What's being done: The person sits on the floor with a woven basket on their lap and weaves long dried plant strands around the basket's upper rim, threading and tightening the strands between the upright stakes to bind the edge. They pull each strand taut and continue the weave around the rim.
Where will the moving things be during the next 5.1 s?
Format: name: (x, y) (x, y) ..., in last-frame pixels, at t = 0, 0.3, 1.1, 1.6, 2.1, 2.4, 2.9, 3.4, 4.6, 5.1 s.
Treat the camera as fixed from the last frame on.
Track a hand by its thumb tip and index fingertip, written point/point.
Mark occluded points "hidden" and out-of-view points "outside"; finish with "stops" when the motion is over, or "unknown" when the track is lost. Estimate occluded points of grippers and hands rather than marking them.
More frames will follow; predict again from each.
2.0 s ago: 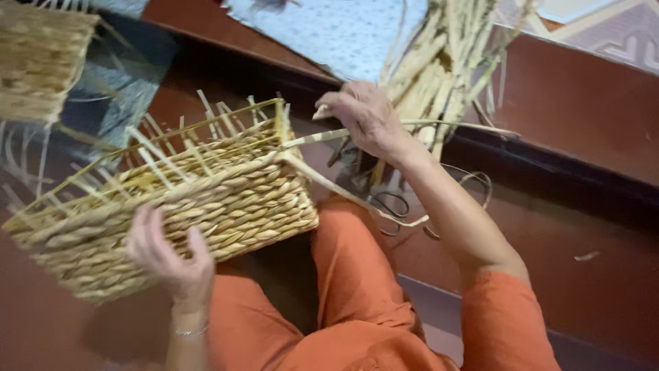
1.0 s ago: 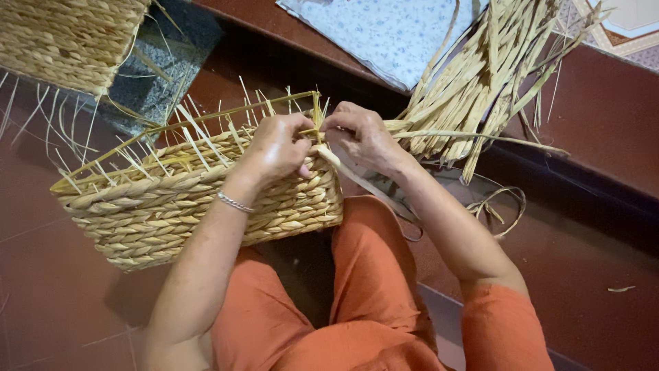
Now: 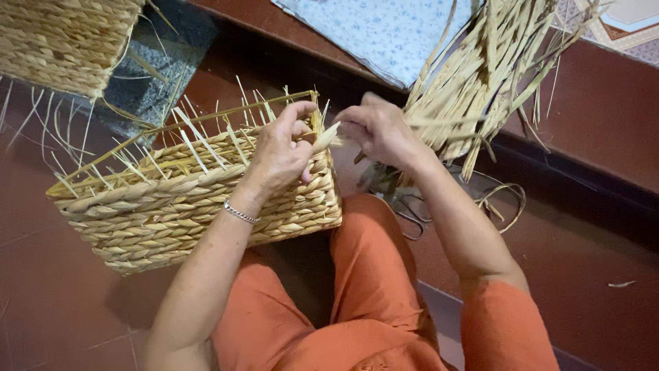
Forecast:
woven rectangular basket: (201, 190) (201, 190) (209, 217) (184, 249) (185, 280) (176, 293) (171, 297) (162, 300) (187, 281) (179, 289)
wide doubled plant strand: (345, 134) (366, 158) (235, 225) (199, 281) (213, 306) (210, 322) (217, 321) (202, 324) (251, 279) (231, 337)
thin dried plant strand: (422, 122) (423, 141) (260, 189) (213, 239) (198, 262) (173, 288) (191, 274) (203, 242) (195, 272) (195, 272)
left hand: (303, 146)/(314, 107) (321, 133)/(317, 120) (121, 222)/(93, 215) (94, 302)/(76, 300) (117, 334)/(100, 323) (122, 350)/(105, 337) (154, 340)/(130, 339) (122, 351)/(117, 357) (146, 309)/(150, 306) (150, 312)/(150, 314)
right hand: (342, 124)/(339, 117) (329, 135)/(346, 144) (274, 152)/(272, 110) (231, 189)/(221, 145) (217, 229)/(202, 191) (180, 302)/(159, 296) (126, 325)/(115, 323) (141, 307)/(150, 288) (282, 276)/(265, 254) (195, 326)/(163, 328)

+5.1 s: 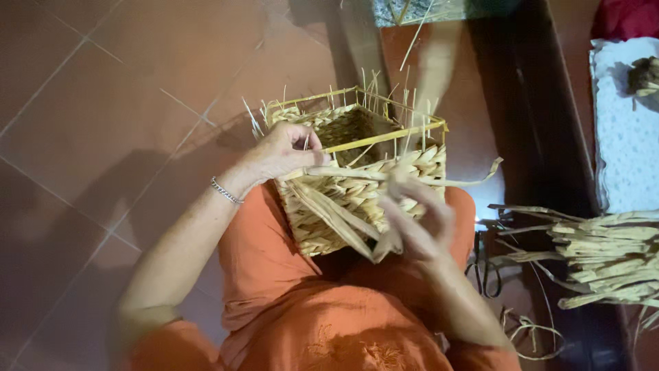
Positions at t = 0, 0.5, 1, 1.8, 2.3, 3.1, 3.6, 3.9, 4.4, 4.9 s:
woven rectangular basket: (358, 170) (368, 173) (364, 169) (346, 164) (281, 137) (238, 123) (245, 125) (262, 128) (249, 134) (254, 141)
wide doubled plant strand: (366, 242) (324, 157) (314, 153) (298, 144) (237, 121) (165, 72) (213, 96) (259, 82) (275, 91) (255, 118)
left hand: (324, 160)/(318, 160) (320, 148)/(329, 158) (311, 169)/(328, 157) (290, 109)/(294, 109) (217, 94)/(231, 95) outside (219, 117)/(198, 120) (257, 110)/(259, 108) (252, 103)/(264, 101) (248, 56)/(281, 89)
right hand: (379, 216)/(381, 198) (331, 198)/(327, 180) (320, 197)/(327, 168) (302, 205)/(303, 180) (228, 168)/(235, 137) (192, 156)/(174, 132) (195, 156)/(178, 125) (231, 160)/(217, 148) (237, 173)/(220, 165) (269, 137)/(263, 96)

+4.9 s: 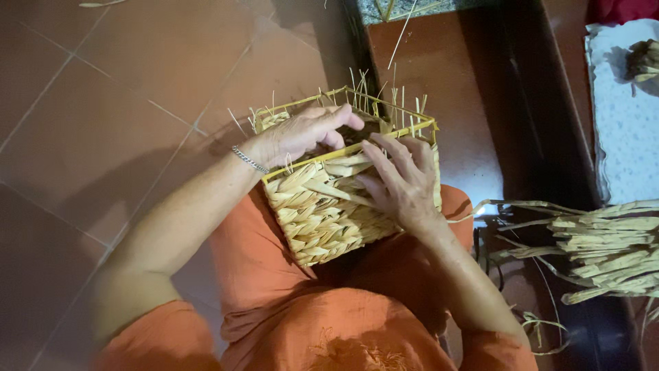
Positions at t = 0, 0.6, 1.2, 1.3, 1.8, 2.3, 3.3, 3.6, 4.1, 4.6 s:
woven rectangular basket: (348, 177) (353, 178) (350, 175) (352, 176) (359, 182) (365, 188) stops
wide doubled plant strand: (355, 162) (354, 171) (369, 173) (371, 180) (397, 247) (277, 254) (267, 252) (278, 255) (257, 247) (297, 250)
thin dried plant strand: (355, 198) (355, 198) (355, 198) (355, 198) (355, 198) (414, 223) (457, 179) (434, 187) (441, 176) (455, 157)
left hand: (345, 110)/(358, 128) (314, 179)/(318, 161) (321, 175)/(326, 157) (315, 174)/(312, 138) (358, 224)/(360, 204) (299, 204)/(314, 206) (294, 205)/(305, 209) (323, 211)/(318, 199) (301, 206)/(308, 207) (299, 227)/(312, 213)
right hand: (363, 175)/(367, 146) (353, 180)/(361, 163) (371, 182)/(404, 179) (371, 194)/(399, 195) (387, 301)/(384, 263) (378, 250)/(376, 237) (360, 173)/(368, 155) (348, 192)/(349, 175) (356, 188)/(357, 174) (353, 171)/(369, 165)

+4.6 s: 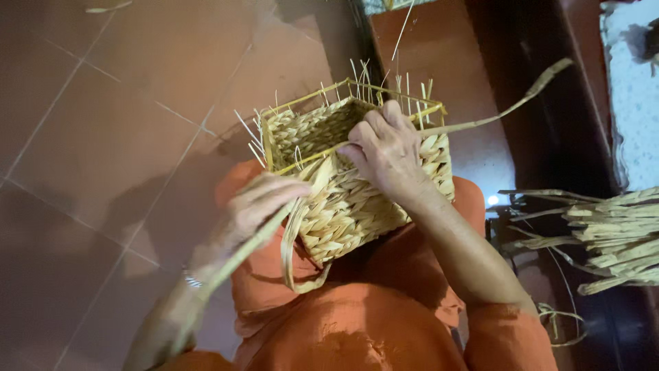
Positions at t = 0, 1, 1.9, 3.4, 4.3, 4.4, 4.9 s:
woven rectangular basket: (357, 170) (364, 165) (363, 164) (362, 162) (359, 161) (360, 160) (358, 155)
wide doubled plant strand: (283, 227) (293, 215) (293, 215) (293, 215) (293, 215) (293, 215) (273, 227)
thin dried plant strand: (448, 129) (376, 128) (297, 140) (294, 158) (284, 183) (290, 183) (288, 174)
left hand: (288, 206)/(301, 191) (330, 133)/(340, 113) (298, 152)/(300, 146) (302, 167)/(298, 162) (278, 194)/(284, 185) (280, 198)/(287, 180) (291, 186)/(289, 186)
right hand: (345, 149)/(360, 141) (345, 164)/(344, 150) (349, 166)/(340, 164) (337, 168)/(328, 159) (342, 159)/(335, 137) (343, 160)/(337, 140) (326, 162)/(314, 142)

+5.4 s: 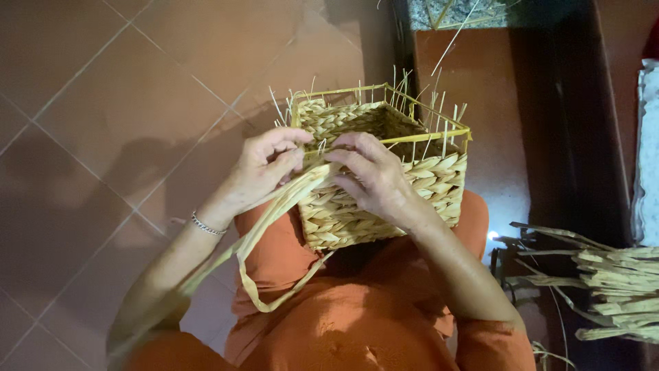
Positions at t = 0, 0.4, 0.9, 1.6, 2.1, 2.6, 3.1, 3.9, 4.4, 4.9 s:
woven rectangular basket: (379, 167) (377, 169) (375, 169) (373, 166) (374, 171) (364, 168) (364, 164) (353, 156) (365, 165) (374, 169)
wide doubled plant strand: (257, 227) (310, 231) (227, 187) (217, 240) (206, 197) (254, 190) (280, 216) stops
thin dried plant strand: (288, 180) (295, 203) (305, 235) (309, 231) (294, 225) (275, 209) (297, 201) (305, 195) (326, 212) (348, 183)
left hand: (302, 154)/(311, 139) (320, 161)/(321, 148) (337, 195)/(336, 175) (302, 200)/(297, 201) (246, 182)/(234, 164) (254, 232)/(254, 219) (291, 193)/(294, 180) (305, 188)/(307, 166) (318, 162)/(327, 171) (313, 164)/(319, 173)
right hand: (332, 177)/(330, 156) (339, 160)/(339, 150) (332, 158)/(325, 151) (325, 153)/(333, 153) (318, 156)/(319, 149) (314, 194)/(304, 173) (323, 193)/(326, 182) (325, 186)/(322, 157) (319, 192)/(309, 173) (354, 176)/(355, 173)

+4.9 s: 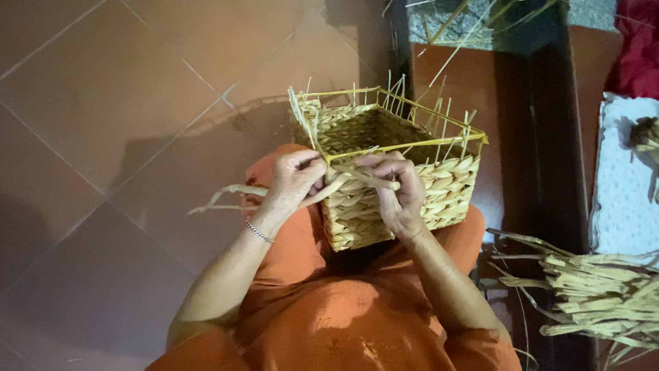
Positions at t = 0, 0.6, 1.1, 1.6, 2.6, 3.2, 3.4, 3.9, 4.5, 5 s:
woven rectangular basket: (393, 169) (397, 171) (409, 179) (409, 184) (416, 220) (394, 214) (402, 186) stops
thin dried plant strand: (371, 180) (281, 165) (315, 167) hidden hidden hidden hidden (277, 175) stops
long flat dried plant strand: hidden hidden hidden hidden (630, 304) (656, 308) (623, 296) (514, 251) (410, 253) (267, 230)
left hand: (326, 160)/(330, 170) (243, 161)/(241, 160) (314, 168)/(309, 162) (311, 173)/(306, 176) (283, 174)/(274, 200) (292, 162)/(286, 155) (275, 153)/(269, 134) (387, 217)/(388, 214) (296, 177)/(304, 182) (4, 116)/(33, 129)
right hand: (377, 174)/(378, 172) (354, 184)/(364, 161) (381, 221)/(377, 201) (410, 244)/(407, 226) (544, 273)/(546, 266) (562, 257)/(567, 245) (499, 227)/(512, 230) (435, 226)/(431, 192) (341, 227)/(335, 240) (297, 252)/(313, 248)

